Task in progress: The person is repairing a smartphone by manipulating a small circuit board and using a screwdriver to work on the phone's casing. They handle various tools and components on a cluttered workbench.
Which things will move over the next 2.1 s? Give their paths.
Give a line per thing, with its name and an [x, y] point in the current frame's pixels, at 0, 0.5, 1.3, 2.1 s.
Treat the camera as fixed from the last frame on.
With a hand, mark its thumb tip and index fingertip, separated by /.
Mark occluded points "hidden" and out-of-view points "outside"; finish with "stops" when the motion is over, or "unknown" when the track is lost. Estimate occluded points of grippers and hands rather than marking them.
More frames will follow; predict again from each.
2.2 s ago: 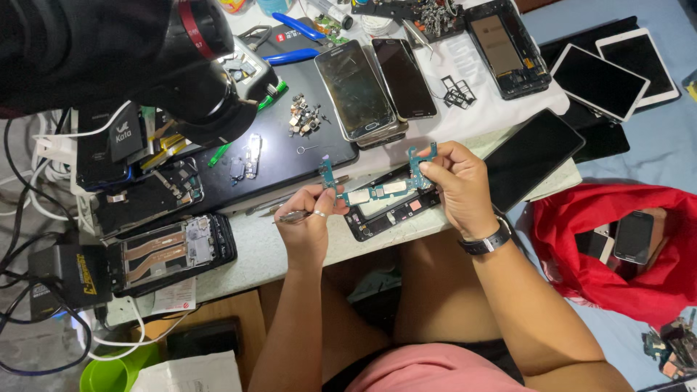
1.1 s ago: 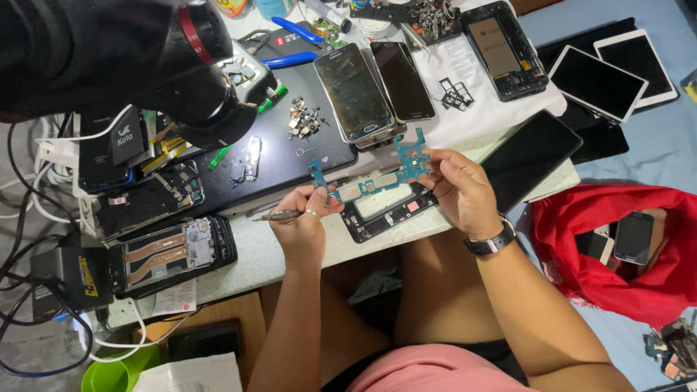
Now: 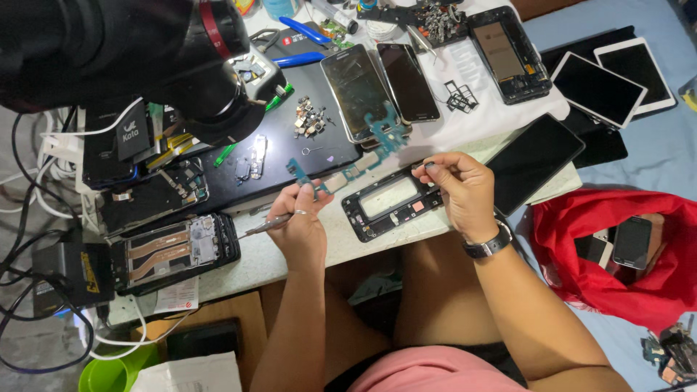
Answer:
teal circuit board: [354, 169] [362, 187] [366, 179] [377, 178]
red-capped silver screwdriver: [270, 225] [284, 224] stops
left hand: [305, 189]/[312, 193] [317, 189]/[324, 192] [315, 188]/[324, 185] [318, 187]/[318, 209]
right hand: [431, 168]/[428, 162] [395, 138]/[396, 128] [422, 158]/[423, 138] [431, 165]/[434, 140]

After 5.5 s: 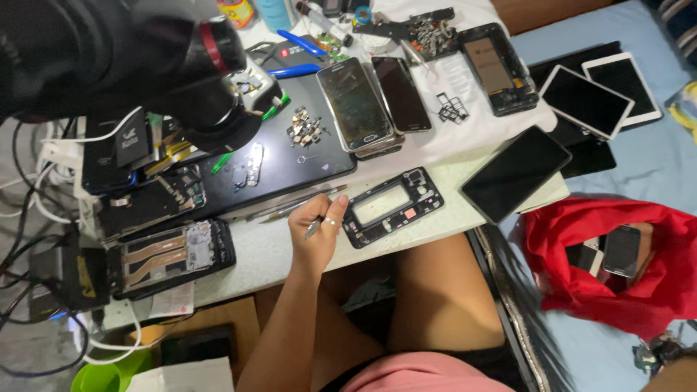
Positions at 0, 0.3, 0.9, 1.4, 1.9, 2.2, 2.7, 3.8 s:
black phone midframe: [390, 206] [390, 206] [386, 205] [386, 198] [378, 190] [503, 79] [505, 67] [497, 70]
red-capped silver screwdriver: [313, 228] [309, 231] [349, 233] [379, 264] [310, 226] [317, 231] [324, 223] [330, 220]
left hand: [343, 198]/[329, 226] [343, 199]/[325, 227] [361, 210]/[338, 227] [360, 225]/[348, 233] [331, 206]/[324, 232] [340, 210]/[327, 234] [345, 207]/[341, 226] [347, 206]/[348, 219]

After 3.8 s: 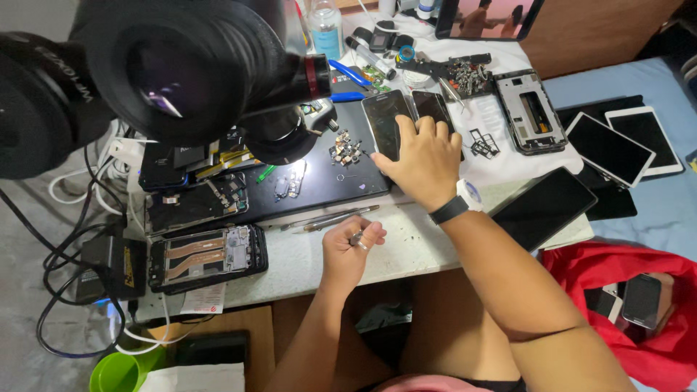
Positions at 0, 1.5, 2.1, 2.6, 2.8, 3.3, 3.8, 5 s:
red-capped silver screwdriver: [356, 238] [363, 256] [350, 250] [331, 260] [326, 243] stops
black Samsung smartphone: [391, 124] [431, 211] [439, 205] [439, 204] [440, 207] [442, 211] [439, 214] [441, 202]
left hand: [379, 226]/[378, 239] [384, 240]/[358, 254] [352, 244]/[338, 250] [316, 236]/[301, 246] [318, 238]/[304, 246] [289, 224]/[287, 219] [326, 227]/[328, 221] [358, 230]/[349, 219]
right hand: [376, 158]/[401, 119] [424, 241]/[421, 196] [427, 232]/[432, 189] [428, 229]/[435, 188] [432, 234]/[434, 191] [447, 218]/[445, 195] [439, 221]/[438, 201] [439, 214]/[455, 186]

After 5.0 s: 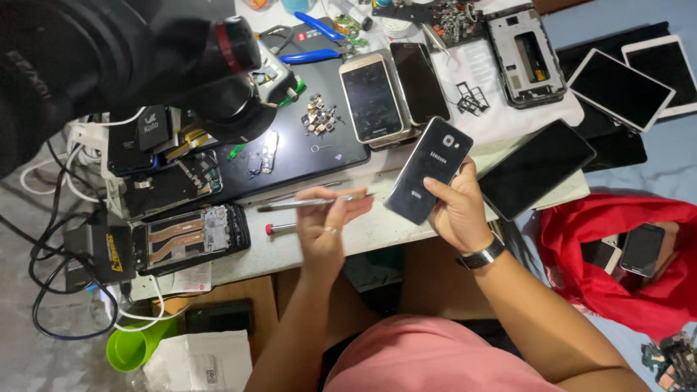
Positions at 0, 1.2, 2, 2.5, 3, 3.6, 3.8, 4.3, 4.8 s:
metal pry knife: [318, 201] [358, 209] [335, 181] [332, 208] [341, 213] [332, 199] [332, 200] [330, 199] [332, 207]
left hand: [340, 205]/[330, 194] [382, 195]/[369, 190] [369, 185]/[354, 177] [366, 199]/[347, 196] [375, 203]/[357, 197] [364, 192]/[349, 190] [364, 192]/[349, 190] [361, 190]/[345, 188] [365, 197]/[348, 195]
right hand: [428, 183]/[445, 151] [431, 178]/[453, 144] [432, 179]/[452, 144] [434, 175]/[450, 141] [435, 175]/[452, 143] [439, 174]/[457, 137] stops

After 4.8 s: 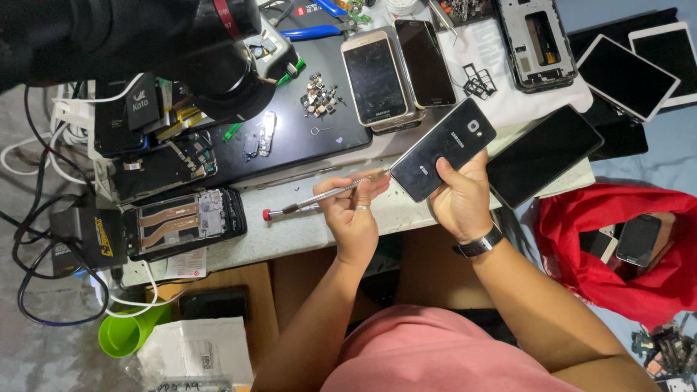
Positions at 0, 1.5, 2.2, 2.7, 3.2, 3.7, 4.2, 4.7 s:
metal pry knife: [332, 193] [343, 202] [334, 186] [340, 190] [338, 178] [342, 185] [346, 171] [343, 198]
left hand: [365, 184]/[347, 181] [380, 187]/[361, 186] [369, 182]/[351, 177] [377, 181]/[358, 178] [376, 177]/[358, 170] [380, 179]/[363, 174] [375, 176]/[359, 167] [384, 188]/[364, 183]

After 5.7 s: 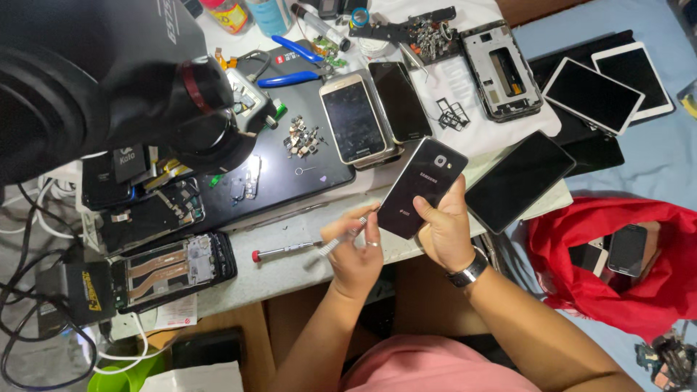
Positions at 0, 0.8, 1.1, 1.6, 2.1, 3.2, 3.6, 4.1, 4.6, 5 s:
black Samsung smartphone: [421, 187] [419, 185] [416, 184] [417, 186] [417, 186] [407, 178] [407, 181] [406, 180] [397, 186] [391, 190]
metal pry knife: [343, 237] [354, 245] [323, 216] [324, 216] [330, 219] [325, 211] [319, 208] [323, 205] [327, 202] [331, 195]
left hand: [376, 217]/[355, 222] [378, 215]/[360, 222] [365, 209]/[342, 205] [365, 210]/[342, 206] [367, 210]/[344, 207] [359, 206]/[334, 204] [359, 207]/[337, 202] [363, 206]/[340, 199] [365, 212]/[346, 202] [369, 217]/[353, 202]
right hand: [415, 199]/[438, 161] [411, 198]/[435, 160] [411, 197]/[432, 160] [411, 198]/[433, 158] [410, 200]/[434, 159] [402, 182]/[417, 148] [401, 185]/[416, 150] [401, 186]/[416, 149] [394, 190]/[401, 155] [390, 193]/[390, 163]

